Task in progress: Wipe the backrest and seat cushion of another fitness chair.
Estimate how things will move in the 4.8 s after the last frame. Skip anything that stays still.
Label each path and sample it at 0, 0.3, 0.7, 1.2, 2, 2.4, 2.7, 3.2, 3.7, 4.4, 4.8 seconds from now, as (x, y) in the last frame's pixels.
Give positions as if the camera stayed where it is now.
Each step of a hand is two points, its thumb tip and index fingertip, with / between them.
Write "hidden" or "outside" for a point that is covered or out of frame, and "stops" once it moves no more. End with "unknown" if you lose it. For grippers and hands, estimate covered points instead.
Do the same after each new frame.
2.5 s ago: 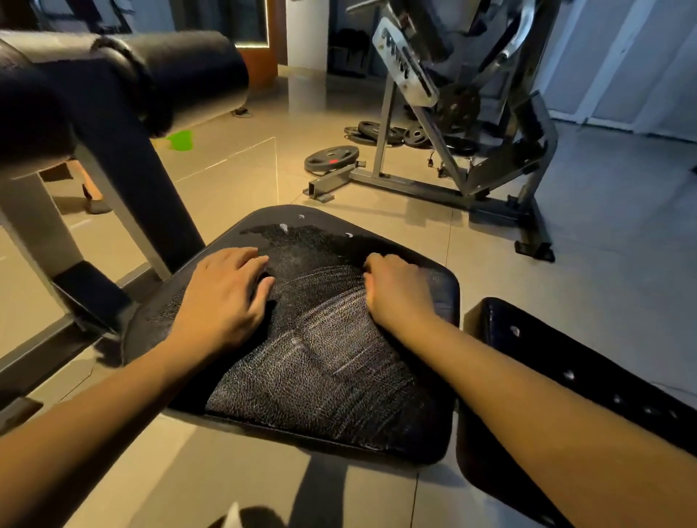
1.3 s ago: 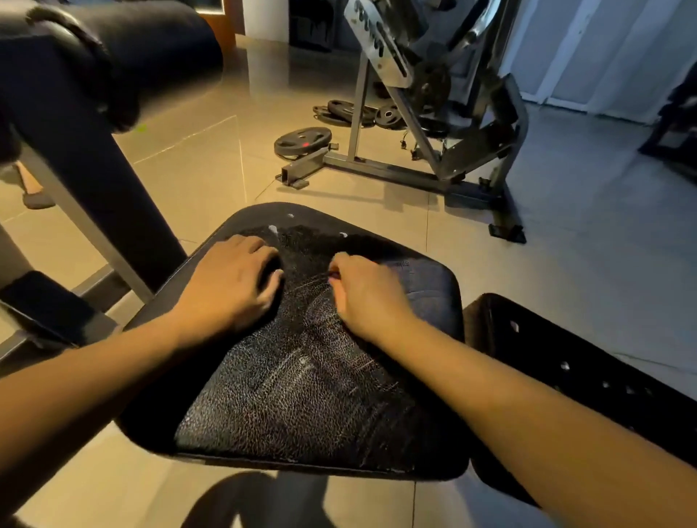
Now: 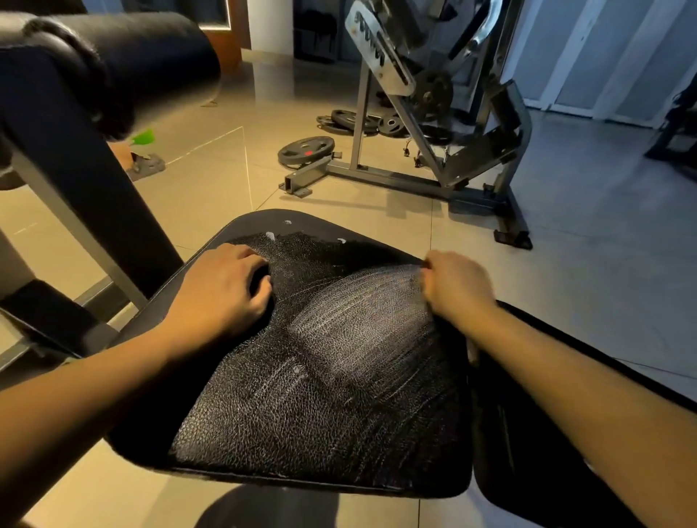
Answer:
reddish-brown cleaning cloth: hidden hidden hidden hidden (401, 260) (261, 276) hidden hidden hidden hidden hidden
left hand: (270, 274)/(262, 277) (269, 276)/(265, 273) (267, 274)/(263, 276) (268, 272)/(265, 273) (269, 274)/(265, 274) (243, 270)/(254, 258) (223, 280)/(217, 260) (223, 284)/(216, 276) (223, 285)/(211, 282) (224, 285)/(208, 291) (222, 284)/(207, 291)
right hand: (423, 267)/(426, 266) (288, 326)/(290, 315) (402, 276)/(402, 264) (390, 282)/(392, 275) (399, 264)/(396, 260) (260, 280)/(266, 278) (413, 254)/(417, 250) (377, 245)/(381, 247) (255, 225)/(259, 226) (240, 224)/(244, 219) (433, 259)/(434, 267)

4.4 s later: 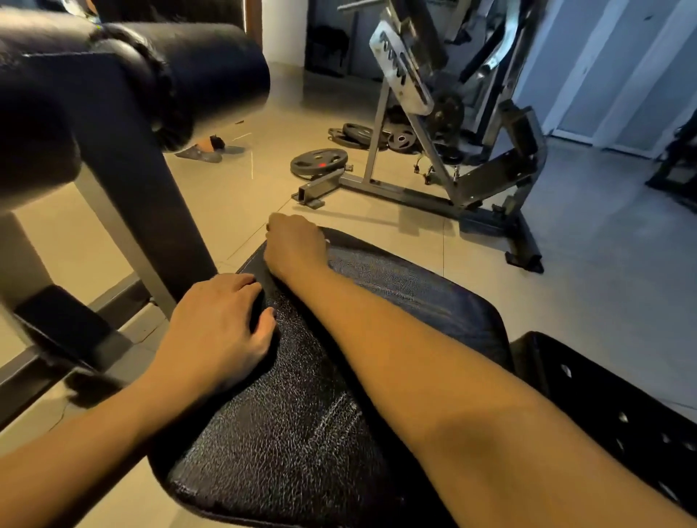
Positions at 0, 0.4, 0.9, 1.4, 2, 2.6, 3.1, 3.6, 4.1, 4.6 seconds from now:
reddish-brown cleaning cloth: hidden hidden hidden hidden hidden (291, 249) (309, 243) (326, 238) (349, 227) (394, 254)
right hand: (281, 241)/(284, 236) (477, 288)/(476, 295) (328, 262)/(327, 264) (382, 261)/(383, 260) (334, 233)/(336, 232) (291, 250)/(291, 250) (344, 225)/(344, 229) (320, 240)/(320, 248) (346, 226)/(345, 232) (391, 254)/(390, 259)

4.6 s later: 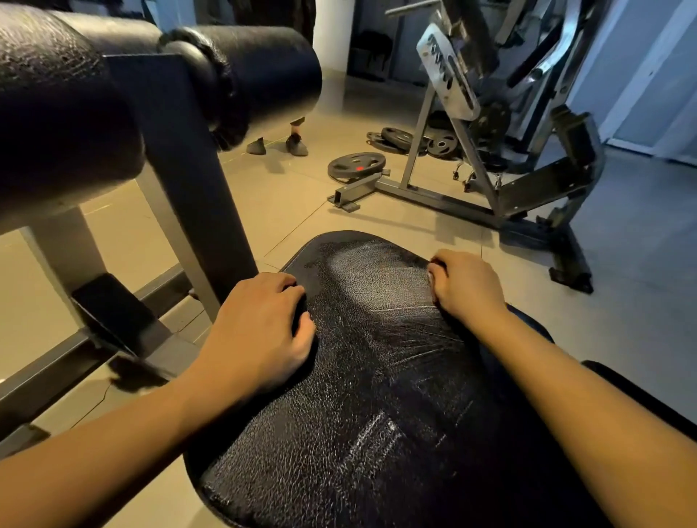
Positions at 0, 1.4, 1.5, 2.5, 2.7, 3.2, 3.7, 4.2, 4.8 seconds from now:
reddish-brown cleaning cloth: (438, 265) hidden hidden hidden (376, 243) (377, 254) (379, 229) (360, 247) hidden
right hand: (435, 264)/(433, 269) (524, 312)/(525, 316) (471, 297)/(473, 297) (359, 238)/(363, 239) (366, 250)/(368, 249) (364, 261)/(367, 264) (374, 232)/(373, 238) (353, 247)/(352, 256) (442, 255)/(437, 260)

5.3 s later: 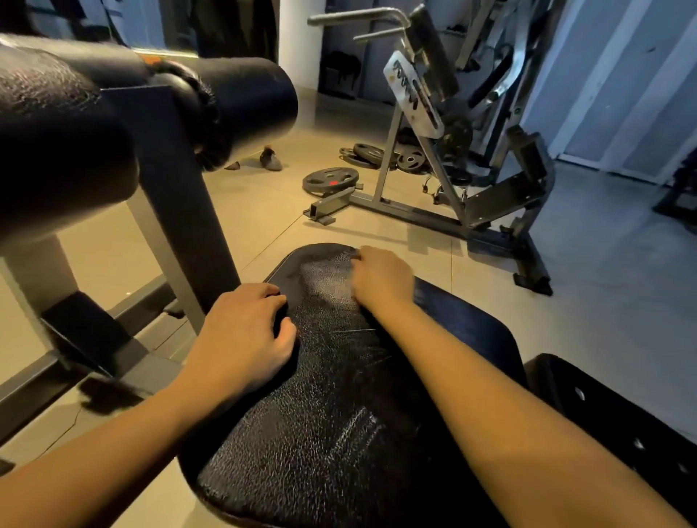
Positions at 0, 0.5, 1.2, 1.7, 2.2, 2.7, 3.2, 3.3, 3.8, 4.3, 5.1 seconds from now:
right hand: (363, 263)/(362, 265) (316, 269)/(318, 272) (351, 284)/(353, 285) (305, 286)/(309, 283) (332, 287)/(335, 285) (435, 284)/(437, 284) (381, 257)/(384, 256) (353, 247)/(356, 246) (316, 266)/(317, 271) (362, 249)/(364, 248) (363, 286)/(382, 271)

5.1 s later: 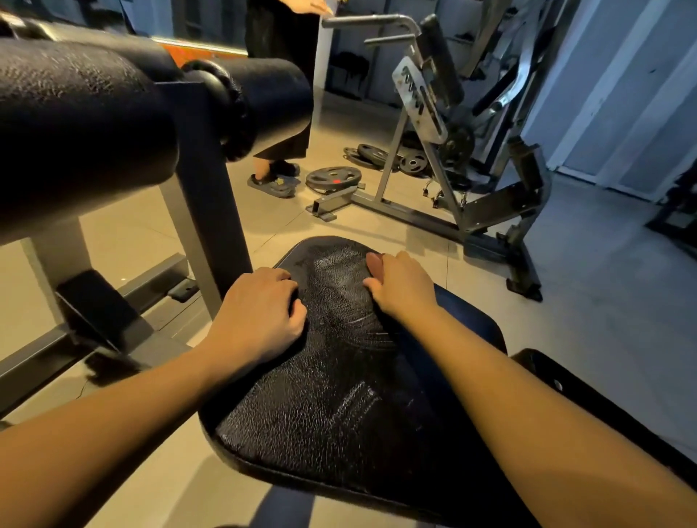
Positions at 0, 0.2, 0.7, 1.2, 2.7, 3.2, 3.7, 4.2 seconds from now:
reddish-brown cleaning cloth: (375, 266) (372, 270) (384, 369) (400, 357) (390, 285) (419, 286) (329, 273) (373, 251)
left hand: (300, 297)/(288, 307) (299, 299)/(288, 311) (294, 301)/(287, 303) (299, 299)/(296, 295) (290, 285)/(299, 292) (285, 285)/(300, 284) (285, 283)/(296, 279) (287, 280)/(296, 280)
right hand: (365, 277)/(383, 264) (385, 281)/(387, 277) (417, 402)/(384, 376) (418, 381)/(410, 364) (392, 289)/(392, 276) (423, 288)/(422, 295) (335, 280)/(322, 276) (378, 254)/(366, 251)

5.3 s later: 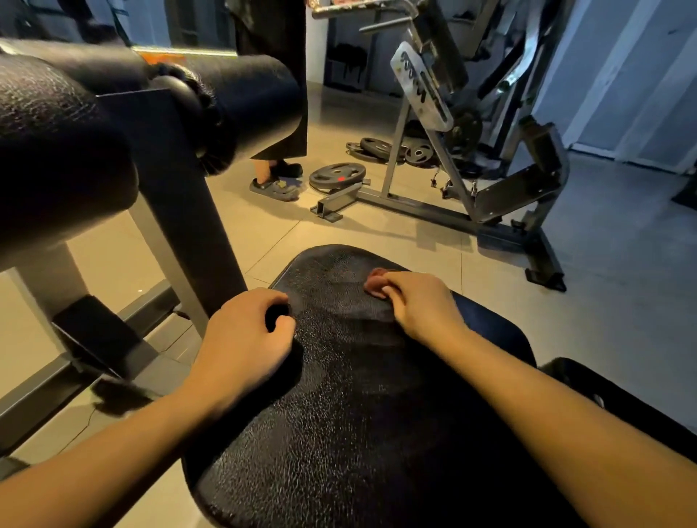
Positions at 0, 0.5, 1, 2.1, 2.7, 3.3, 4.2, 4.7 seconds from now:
reddish-brown cleaning cloth: (378, 283) (447, 293) (454, 304) (512, 435) outside outside outside outside
left hand: (285, 314)/(290, 316) (284, 316)/(292, 317) (288, 316)/(290, 320) (385, 400)/(380, 370) (392, 485)/(390, 447) outside outside outside
right hand: (384, 286)/(367, 283) (457, 293)/(438, 286) (459, 308)/(445, 297) (527, 408)/(500, 390) outside outside outside outside

